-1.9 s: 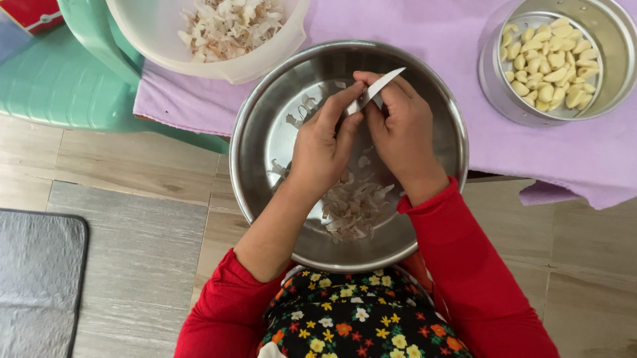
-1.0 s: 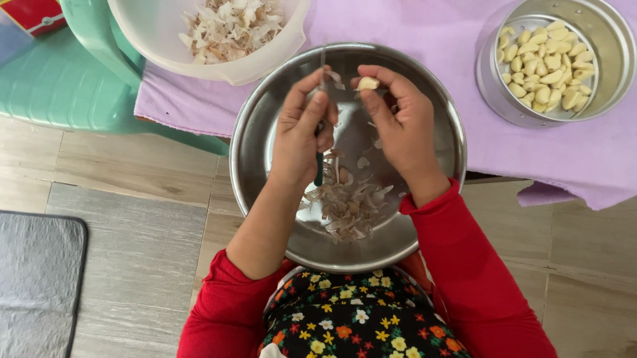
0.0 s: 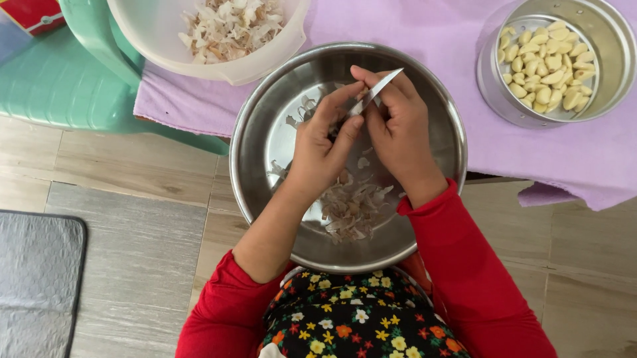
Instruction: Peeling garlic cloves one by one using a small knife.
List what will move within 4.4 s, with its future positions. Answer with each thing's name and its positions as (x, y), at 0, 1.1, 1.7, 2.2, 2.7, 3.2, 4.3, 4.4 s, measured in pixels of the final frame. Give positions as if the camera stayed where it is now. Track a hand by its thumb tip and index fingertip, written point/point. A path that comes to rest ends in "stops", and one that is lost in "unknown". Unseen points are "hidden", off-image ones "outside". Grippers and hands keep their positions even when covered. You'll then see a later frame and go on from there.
small paring knife: (360, 104) (360, 100) (323, 105) (357, 98) (359, 100) (351, 98) (330, 95) (328, 95)
garlic clove: hidden hidden (379, 77) (361, 87) (361, 88) (361, 89) (354, 95) (350, 99)
left hand: (356, 120)/(358, 87) (354, 118)/(358, 92) (323, 97)/(327, 74) (352, 117)/(351, 85) (353, 118)/(357, 90) (346, 111)/(353, 89) (346, 108)/(339, 95) (347, 106)/(340, 91)
right hand: (367, 97)/(354, 69) (367, 97)/(354, 71) (372, 86)/(369, 64) (365, 92)/(354, 72) (367, 92)/(354, 72) (365, 92)/(353, 74) (351, 100)/(352, 86) (348, 104)/(348, 89)

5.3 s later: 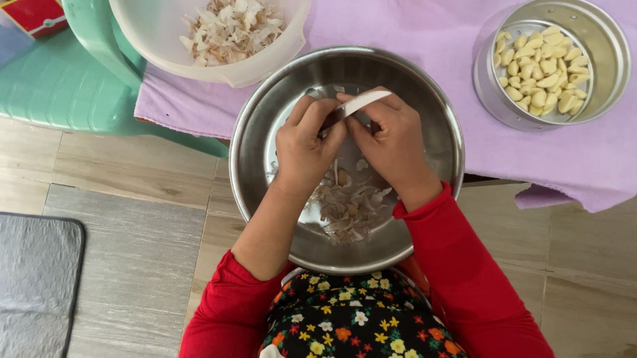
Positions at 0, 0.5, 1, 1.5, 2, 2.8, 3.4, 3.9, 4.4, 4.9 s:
small paring knife: (340, 112) (329, 110) (317, 109) (332, 109) (307, 100) (317, 103) (315, 97) (309, 94) (318, 99) (324, 108)
left hand: (336, 113)/(339, 107) (335, 111)/(333, 111) (332, 103)/(335, 110) (339, 107)/(334, 107) (315, 99)/(318, 105) (331, 105)/(333, 108) (322, 101)/(324, 103) (326, 101)/(327, 95) (333, 107)/(335, 100) (348, 111)/(339, 106)
right hand: (343, 112)/(342, 103) (338, 115)/(339, 102) (334, 113)/(334, 100) (346, 110)/(343, 109) (347, 105)/(346, 93) (353, 107)/(345, 97) (360, 96)/(352, 96) (530, 38)/(527, 21) (371, 95)/(362, 73) (356, 101)/(347, 87)

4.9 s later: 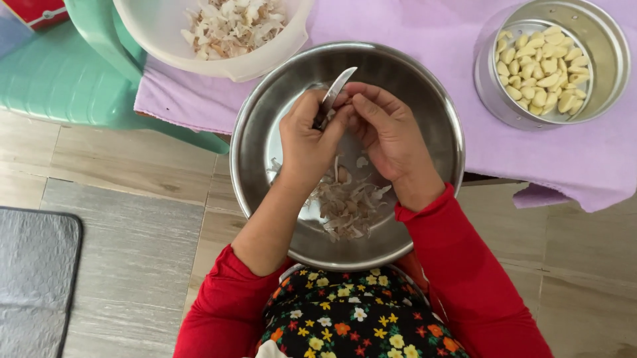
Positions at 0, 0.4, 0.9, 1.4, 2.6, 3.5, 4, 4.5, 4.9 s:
small paring knife: (326, 103) (356, 99) (364, 101) (364, 104) (366, 106) (362, 104) (356, 101) (362, 99) (367, 105)
left hand: (350, 107)/(341, 101) (349, 110)/(353, 72) (356, 113)/(363, 81) (357, 116)/(368, 81) (357, 119)/(366, 93) (356, 113)/(365, 92) (349, 109)/(357, 87) (353, 112)/(354, 77) (361, 118)/(365, 83)
right hand: (357, 97)/(349, 83) (378, 87)/(373, 80) (376, 89)/(377, 77) (378, 90)/(380, 81) (377, 92)/(371, 76) (379, 88)/(375, 73) (371, 95)/(367, 78) (378, 92)/(372, 75) (380, 94)/(375, 78)

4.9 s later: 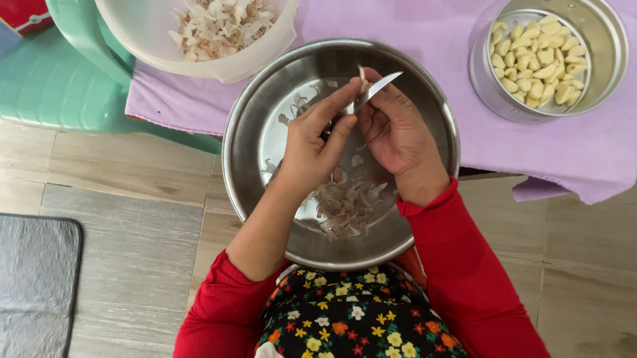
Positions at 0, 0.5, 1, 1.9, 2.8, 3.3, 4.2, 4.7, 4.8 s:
left hand: (353, 116)/(355, 80) (345, 115)/(355, 86) (343, 106)/(350, 76) (350, 114)/(351, 77) (344, 110)/(351, 79) (345, 112)/(351, 77) (340, 113)/(348, 85) (344, 115)/(343, 75) (351, 119)/(350, 78)
right hand: (372, 91)/(367, 74) (368, 90)/(362, 73) (359, 92)/(355, 78) (371, 92)/(367, 70) (366, 93)/(361, 72) (367, 94)/(363, 73) (366, 96)/(359, 77) (370, 91)/(363, 70) (372, 92)/(367, 70)

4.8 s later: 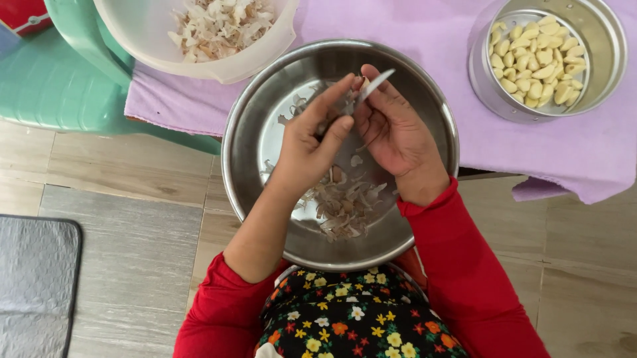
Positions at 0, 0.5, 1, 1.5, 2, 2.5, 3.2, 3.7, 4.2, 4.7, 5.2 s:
small paring knife: (358, 100) (359, 103) (358, 102) (351, 98) (346, 89) (340, 87) (350, 98) (345, 97) (336, 100) (323, 95) (344, 97)
garlic clove: (364, 84) (366, 84) (363, 85) (356, 86) (355, 94) (355, 101) (357, 95) (357, 91) (357, 90) (379, 73) (368, 77)
left hand: (350, 119)/(349, 78) (352, 119)/(358, 87) (347, 112)/(357, 85) (345, 109)/(352, 81) (339, 104)/(343, 74) (337, 98)/(340, 66) (338, 110)/(341, 75) (336, 108)/(345, 87) (331, 106)/(342, 84) (322, 100)/(330, 72) (338, 110)/(340, 75)
right hand: (371, 92)/(366, 70) (372, 94)/(369, 71) (369, 94)/(366, 73) (366, 93)/(364, 73) (363, 96)/(359, 77) (361, 101)/(358, 82) (365, 92)/(362, 81) (364, 92)/(363, 78) (365, 94)/(365, 74) (385, 83)/(378, 62) (379, 79)/(366, 67)

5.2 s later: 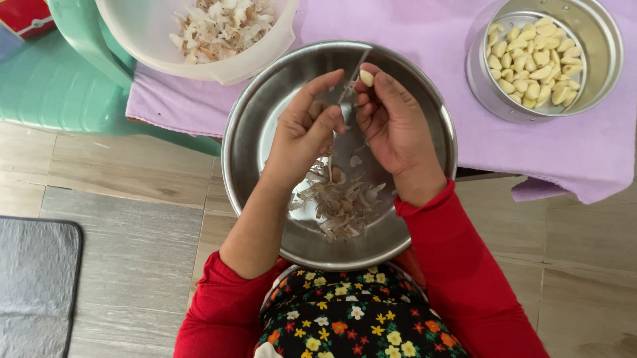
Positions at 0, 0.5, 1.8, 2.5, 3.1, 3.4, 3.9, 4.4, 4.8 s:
small paring knife: (342, 96) (339, 100) (325, 88) (317, 97) (303, 98) (301, 102) (347, 97) (351, 104) (352, 104)
garlic clove with dry stalk: (335, 174) (335, 174) hidden (335, 100) (332, 99) (358, 88) (359, 87) (366, 81) (364, 83)
left hand: (336, 110)/(339, 75) (334, 107)/(345, 76) (324, 94)/(328, 73) (330, 100)/(331, 93) (317, 95)/(324, 97) (314, 96)/(325, 92) (344, 111)/(348, 80) (347, 116)/(355, 85) (347, 115)/(353, 89)
right hand: (378, 79)/(365, 67) (371, 80)/(359, 72) (331, 179)/(329, 170) (331, 103)/(332, 90) (344, 97)/(342, 86) (370, 83)/(362, 66) (368, 83)/(364, 69) (369, 82)/(362, 65) (365, 83)/(359, 71)

